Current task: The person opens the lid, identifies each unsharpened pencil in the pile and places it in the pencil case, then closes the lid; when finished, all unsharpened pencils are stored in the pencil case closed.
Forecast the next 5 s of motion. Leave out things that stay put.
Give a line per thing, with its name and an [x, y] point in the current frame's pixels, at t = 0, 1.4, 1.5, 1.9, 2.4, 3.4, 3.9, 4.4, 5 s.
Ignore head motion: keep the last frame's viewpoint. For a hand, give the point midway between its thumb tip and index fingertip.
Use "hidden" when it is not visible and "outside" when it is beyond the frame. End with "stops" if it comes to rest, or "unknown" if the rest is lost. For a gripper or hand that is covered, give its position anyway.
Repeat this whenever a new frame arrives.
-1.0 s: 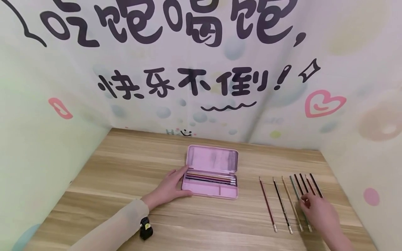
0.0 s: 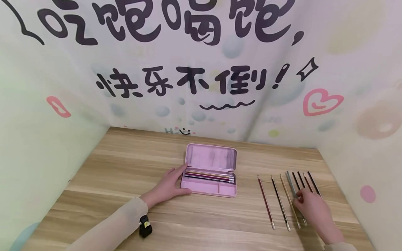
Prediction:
teal pencil: [296, 197] [266, 180] [264, 180] [248, 177] [229, 172] [209, 172] stops
right hand: [294, 197] [265, 184] [263, 183] [249, 180] [232, 176] [213, 175] [213, 174] [220, 174] [241, 178]

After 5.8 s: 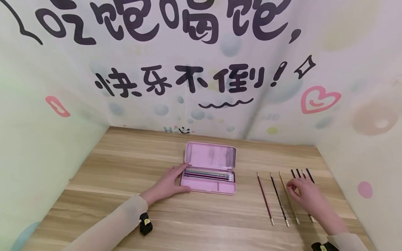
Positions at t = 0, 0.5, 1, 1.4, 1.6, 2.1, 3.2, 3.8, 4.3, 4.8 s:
black pencil: [301, 195] [301, 195] [301, 195] [301, 195] [300, 195] [296, 192] [271, 181] [246, 174] [228, 170] [214, 170]
right hand: [286, 188] [300, 192] [300, 193] [299, 194] [299, 194] [295, 191] [269, 183] [247, 176] [230, 172] [219, 171]

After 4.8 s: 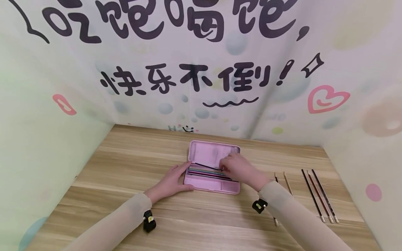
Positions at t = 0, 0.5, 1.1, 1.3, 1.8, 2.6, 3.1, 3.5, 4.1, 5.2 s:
right hand: [222, 170] [218, 173] [215, 173] [215, 174] [220, 173] [243, 175] [263, 181] [287, 185] [310, 191] [309, 198]

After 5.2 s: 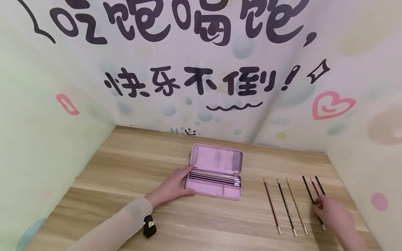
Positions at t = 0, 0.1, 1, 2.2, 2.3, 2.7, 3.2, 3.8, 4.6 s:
black pencil: [314, 203] [314, 203] [296, 192] [247, 176] [244, 175] [233, 172] [222, 173] [215, 176] [215, 175]
right hand: [313, 205] [313, 205] [294, 194] [247, 177] [245, 176] [236, 174] [224, 173] [220, 174] [223, 172]

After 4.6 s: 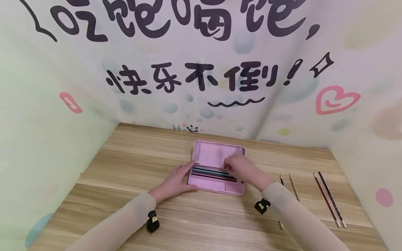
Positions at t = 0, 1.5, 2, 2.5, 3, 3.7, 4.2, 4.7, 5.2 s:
dark blue pencil: [332, 199] [332, 199] [332, 199] [332, 200] [335, 199] [323, 191] [305, 188] [281, 181] [256, 174]
right hand: [225, 169] [312, 186] [334, 196] [332, 200] [335, 201] [323, 192] [304, 189] [281, 186] [257, 177]

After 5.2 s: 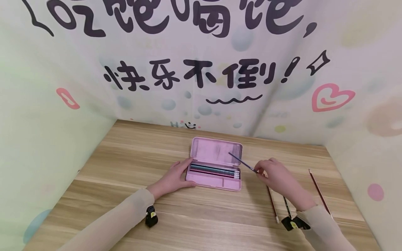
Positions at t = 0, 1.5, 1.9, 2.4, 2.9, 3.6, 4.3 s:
pink pencil case: [215, 164] [215, 164] [215, 164] [215, 164] [215, 169] [215, 173] [214, 174]
dark blue pencil: [253, 170] [215, 166] [214, 167] hidden hidden hidden hidden
right hand: [255, 174] [223, 168] [240, 148] [237, 145] [240, 158] [234, 181] [230, 177]

